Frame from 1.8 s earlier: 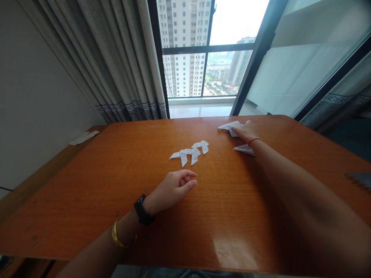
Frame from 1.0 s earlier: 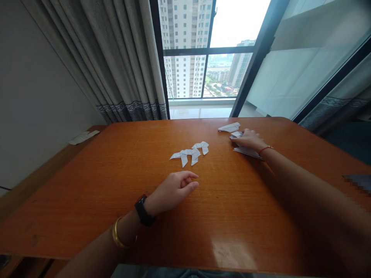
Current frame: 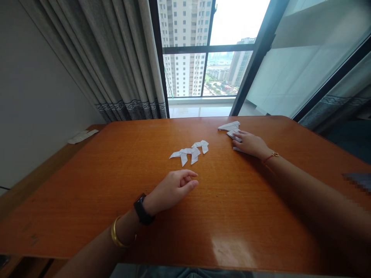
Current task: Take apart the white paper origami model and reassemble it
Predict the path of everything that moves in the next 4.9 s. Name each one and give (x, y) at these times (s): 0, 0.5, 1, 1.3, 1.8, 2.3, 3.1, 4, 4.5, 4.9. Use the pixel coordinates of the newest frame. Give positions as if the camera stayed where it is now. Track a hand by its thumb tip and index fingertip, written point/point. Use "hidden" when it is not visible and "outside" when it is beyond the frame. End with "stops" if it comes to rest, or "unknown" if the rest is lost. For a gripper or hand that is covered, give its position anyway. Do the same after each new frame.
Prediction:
stack of V-shaped white origami pieces: (190, 152) (190, 152) (190, 152) (190, 152) (190, 152) (195, 151) (186, 149) (208, 176) (207, 180) (207, 187)
left hand: (198, 183)/(198, 179) (197, 183)/(198, 179) (197, 184)/(197, 180) (197, 183)/(197, 180) (194, 179)/(194, 177) (195, 180)/(195, 177) (195, 181)/(195, 178) (202, 186)/(200, 181) (209, 196)/(204, 177) (202, 195)/(200, 181)
right hand: (232, 141)/(232, 134) (229, 134)/(238, 128) (229, 139)/(228, 135) (229, 139)/(228, 139) (204, 148)/(196, 137) (206, 143)/(203, 142) (191, 152)/(189, 146) (207, 173)/(207, 170) (208, 176)/(200, 182) (216, 176)/(205, 185)

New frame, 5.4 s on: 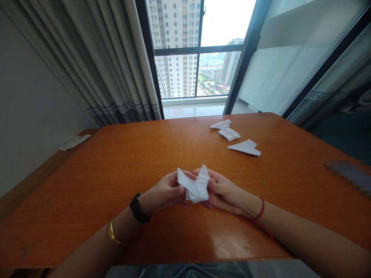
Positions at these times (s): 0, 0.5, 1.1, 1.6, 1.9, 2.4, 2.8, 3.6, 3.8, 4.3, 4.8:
stack of V-shaped white origami pieces: (195, 188) (196, 180) (194, 182) (193, 177) (194, 179) (194, 174) (194, 175) (243, 167) (258, 172) stops
left hand: (185, 190)/(193, 180) (188, 183)/(196, 180) (184, 179)/(200, 181) (196, 185)/(195, 177) (197, 186)/(195, 179) (194, 181)/(191, 182) (194, 188)/(192, 184) (191, 178)/(190, 177) stops
right hand: (210, 183)/(194, 177) (206, 181)/(199, 171) (205, 187)/(198, 173) (201, 184)/(198, 171) (199, 175)/(205, 181) (196, 179)/(198, 181) (199, 179)/(201, 182) (248, 172)/(256, 172) (263, 175)/(269, 174) (264, 175)/(265, 172) (249, 144)/(255, 142)

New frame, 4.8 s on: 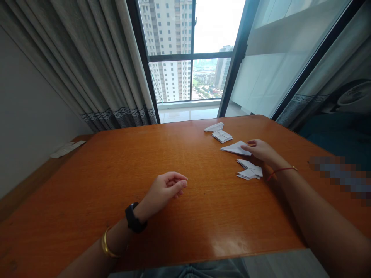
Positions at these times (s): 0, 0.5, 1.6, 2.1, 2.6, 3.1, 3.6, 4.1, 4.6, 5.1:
left hand: (187, 182)/(187, 181) (186, 180)/(186, 179) (187, 182)/(187, 181) (187, 182)/(187, 181) (183, 178)/(183, 176) (191, 182)/(188, 194) (193, 196)/(185, 202) (190, 200)/(186, 205) (191, 200)/(185, 206) (191, 200)/(189, 205)
right hand: (241, 145)/(247, 143) (248, 159)/(248, 150) (255, 176)/(250, 170) (255, 174)/(249, 168) (216, 169)/(225, 170) (190, 186)/(203, 192) (190, 193)/(205, 198) (192, 197)/(205, 202) stops

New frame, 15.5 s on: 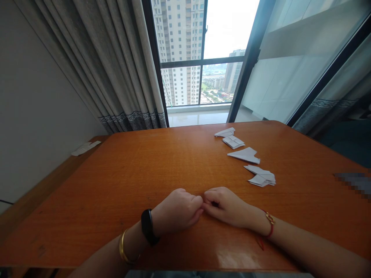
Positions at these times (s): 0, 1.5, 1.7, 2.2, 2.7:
left hand: (200, 210)/(196, 212) (198, 211)/(194, 213) (199, 212)/(194, 213) (197, 202)/(192, 206) (197, 203)/(194, 207)
right hand: (203, 206)/(214, 211) (203, 206)/(213, 211) (202, 206)/(212, 211) (203, 204)/(207, 207) (204, 204)/(205, 205)

